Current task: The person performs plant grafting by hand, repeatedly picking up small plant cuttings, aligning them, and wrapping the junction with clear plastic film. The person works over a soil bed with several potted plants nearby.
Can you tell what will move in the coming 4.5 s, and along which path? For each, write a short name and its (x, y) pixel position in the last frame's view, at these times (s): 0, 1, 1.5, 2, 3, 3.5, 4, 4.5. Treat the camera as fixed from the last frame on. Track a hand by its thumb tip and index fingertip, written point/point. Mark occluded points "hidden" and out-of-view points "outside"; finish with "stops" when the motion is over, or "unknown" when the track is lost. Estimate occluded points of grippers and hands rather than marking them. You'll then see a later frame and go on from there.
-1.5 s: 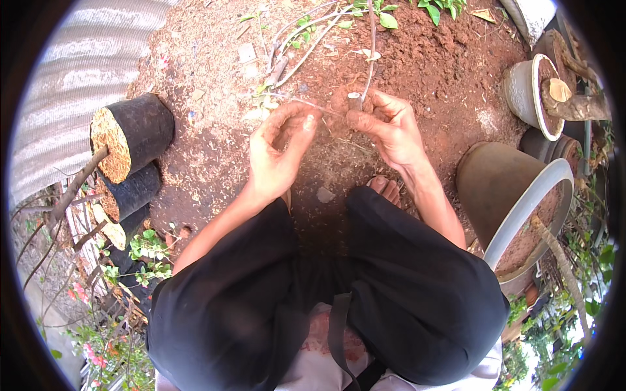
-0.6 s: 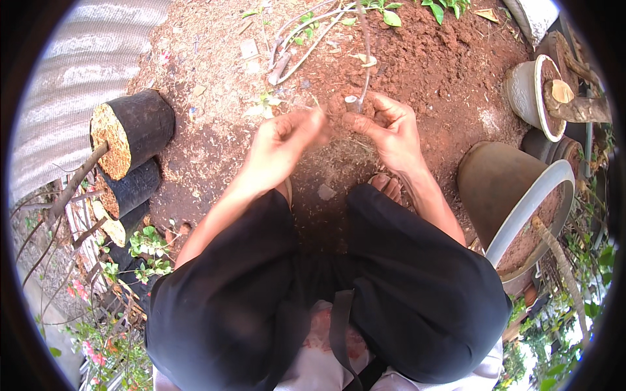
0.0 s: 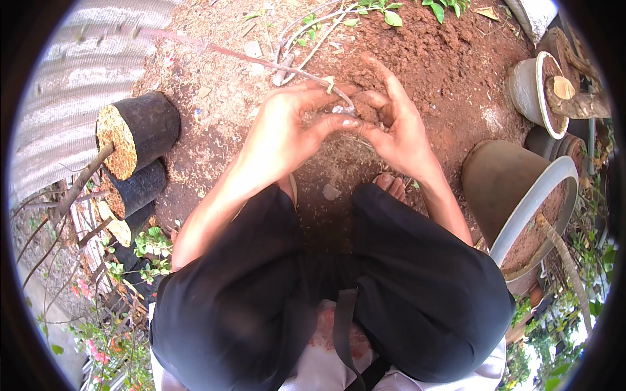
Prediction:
forked plant cutting with a mud ball: (350, 106) (349, 94) (351, 95) (358, 83) (336, 90) (332, 94) (327, 96) (329, 100)
left hand: (339, 122)/(343, 103) (333, 94)/(312, 55) (338, 101)/(333, 88) (312, 100)/(324, 87) (321, 93)/(328, 79) (322, 97)/(327, 84) (310, 95)/(318, 81) (310, 96)/(316, 82)
right hand: (354, 123)/(366, 61) (348, 106)/(370, 51) (345, 107)/(374, 52) (361, 96)/(362, 67) (337, 116)/(351, 76) (350, 111)/(338, 89) (351, 115)/(346, 89) (348, 122)/(350, 90)

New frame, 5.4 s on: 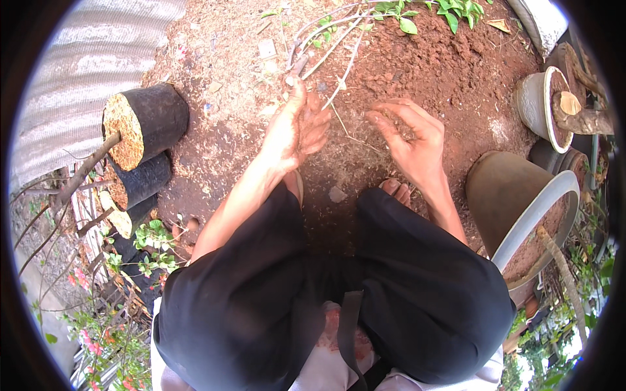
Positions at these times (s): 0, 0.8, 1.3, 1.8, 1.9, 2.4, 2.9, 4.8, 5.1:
forked plant cutting with a mud ball: (312, 110) (322, 121) (322, 121) (324, 124) (323, 125) (318, 111) (316, 101) (298, 110) (294, 105)
left hand: (292, 83)/(316, 105) (315, 87)/(331, 118) (318, 87)/(332, 120) (326, 92)/(331, 126) (323, 92)/(330, 126) (305, 72)/(337, 90) (299, 72)/(330, 77) (278, 76)/(312, 81) (279, 87)/(304, 77)
right hand: (375, 120)/(377, 107) (372, 125)/(375, 110) (371, 126)/(373, 112) (372, 126)/(374, 112) (372, 126)/(374, 112) (339, 148)/(340, 123) (307, 178)/(318, 117) (393, 119)/(396, 96) (389, 118)/(389, 95)

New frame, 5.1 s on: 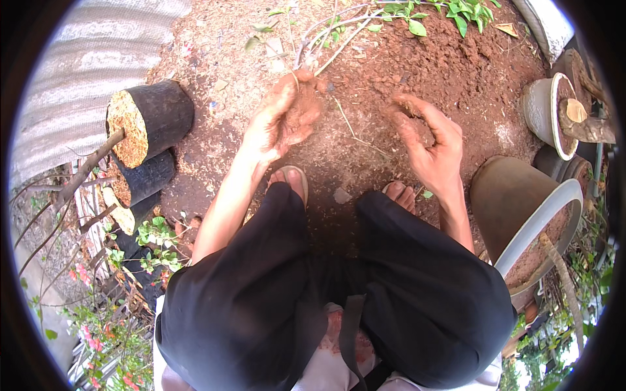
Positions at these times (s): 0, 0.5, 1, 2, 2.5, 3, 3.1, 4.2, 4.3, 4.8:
forked plant cutting with a mud ball: (302, 106) (316, 112) (310, 113) (331, 119) (320, 116) (318, 108) (321, 109) (334, 108) (334, 108) (321, 114)
left hand: (287, 87)/(312, 77) (328, 115)/(337, 103) (299, 71)/(336, 65) (321, 82)/(350, 115) (303, 89)/(331, 103) (320, 84)/(332, 89) (325, 89)/(337, 93) (346, 116)/(344, 88) (348, 115)/(346, 85) (327, 93)/(329, 109)
right hand: (397, 121)/(398, 98) (392, 123)/(391, 101) (394, 123)/(396, 99) (388, 126)/(388, 102) (388, 127)/(389, 104) (387, 130)/(385, 106) stops

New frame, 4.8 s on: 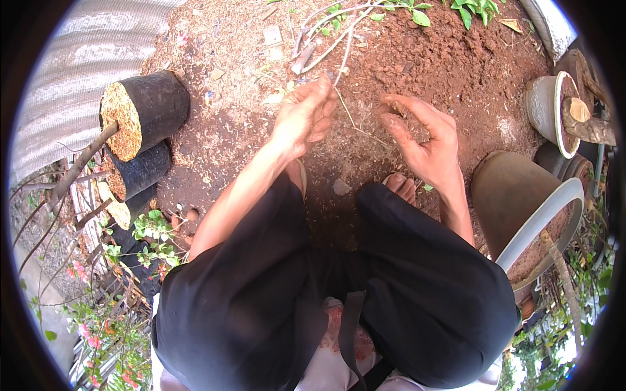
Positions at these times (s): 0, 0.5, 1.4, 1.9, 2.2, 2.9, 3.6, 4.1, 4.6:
forked plant cutting with a mud ball: (321, 103) (326, 108) (324, 105) (324, 108) (301, 107) (306, 104) (311, 107) (307, 104) (203, 167)
left hand: (328, 82)/(330, 98) (330, 85)/(340, 102) (340, 90)/(342, 101) (329, 95)/(313, 67) (296, 80)/(318, 84) (312, 65)/(319, 86) (299, 69)/(322, 102) (300, 83)/(323, 80) (208, 173)/(202, 159)
right hand: (388, 122)/(387, 98) (387, 123)/(385, 99) (386, 123)/(382, 103) (390, 120)/(390, 98) (404, 110)/(405, 91) (401, 113)/(402, 94) (396, 117)/(398, 97) (405, 113)/(405, 95) (439, 99)/(436, 82)

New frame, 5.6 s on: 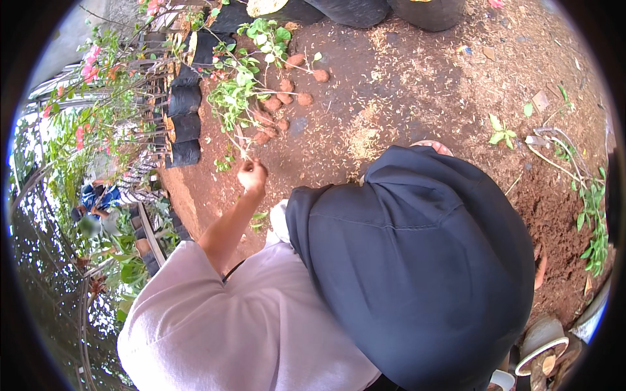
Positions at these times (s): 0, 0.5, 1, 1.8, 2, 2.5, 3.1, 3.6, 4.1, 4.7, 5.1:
forked plant cutting with a mud ball: (250, 164) (263, 136) (263, 136) hidden hidden hidden hidden hidden hidden hidden hidden
long thin purplish leafy cutting: hidden hidden hidden hidden hidden (577, 157) (597, 167) hidden (582, 161) stops
left hand: (254, 159)/(255, 161) (179, 259)/(180, 257) (247, 150)/(244, 150) (313, 100)/(305, 108) (383, 92)/(381, 91) (542, 131)/(538, 117) (577, 126)/(572, 112) unknown
right hand: (537, 251)/(542, 243) (532, 244)/(536, 238) (532, 249)/(537, 243) (530, 255)/(536, 248) (543, 245)/(552, 242) (529, 251)/(538, 254) (522, 248)/(532, 246) (528, 255)/(536, 256) (528, 252)/(537, 251) (524, 250)/(531, 250) (527, 246)/(534, 246)

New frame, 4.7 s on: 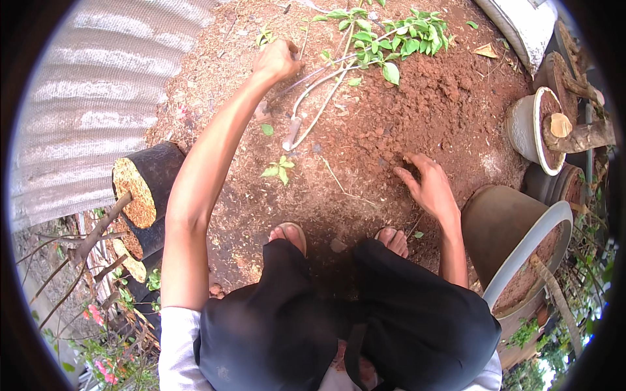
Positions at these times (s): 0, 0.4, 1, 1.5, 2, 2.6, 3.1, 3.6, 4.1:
small forked leafy cutting with a wrapped graft: (301, 53) (297, 59) (213, 91) (204, 130) (219, 140) (278, 148) (302, 163) (321, 163) (318, 165)
clump of reddish-brown soil: hidden hidden hidden (442, 108) (428, 119) (360, 152) (343, 174) (335, 172) (331, 172)
left hand: (301, 62)/(293, 55) (300, 67)/(286, 55) (214, 91)/(210, 80) (203, 128)/(200, 117) (217, 137)/(216, 125) (270, 144)/(270, 129) (293, 156)/(291, 142) (308, 161)/(306, 151) (307, 166)/(301, 154)
right hand: (402, 171)/(410, 155) (398, 168)/(405, 152) (441, 86)/(454, 71) (443, 99)/(450, 88) (428, 115)/(429, 102) (360, 159)/(357, 137) (342, 178)/(335, 162) (347, 178)/(336, 148) (347, 176)/(332, 153)

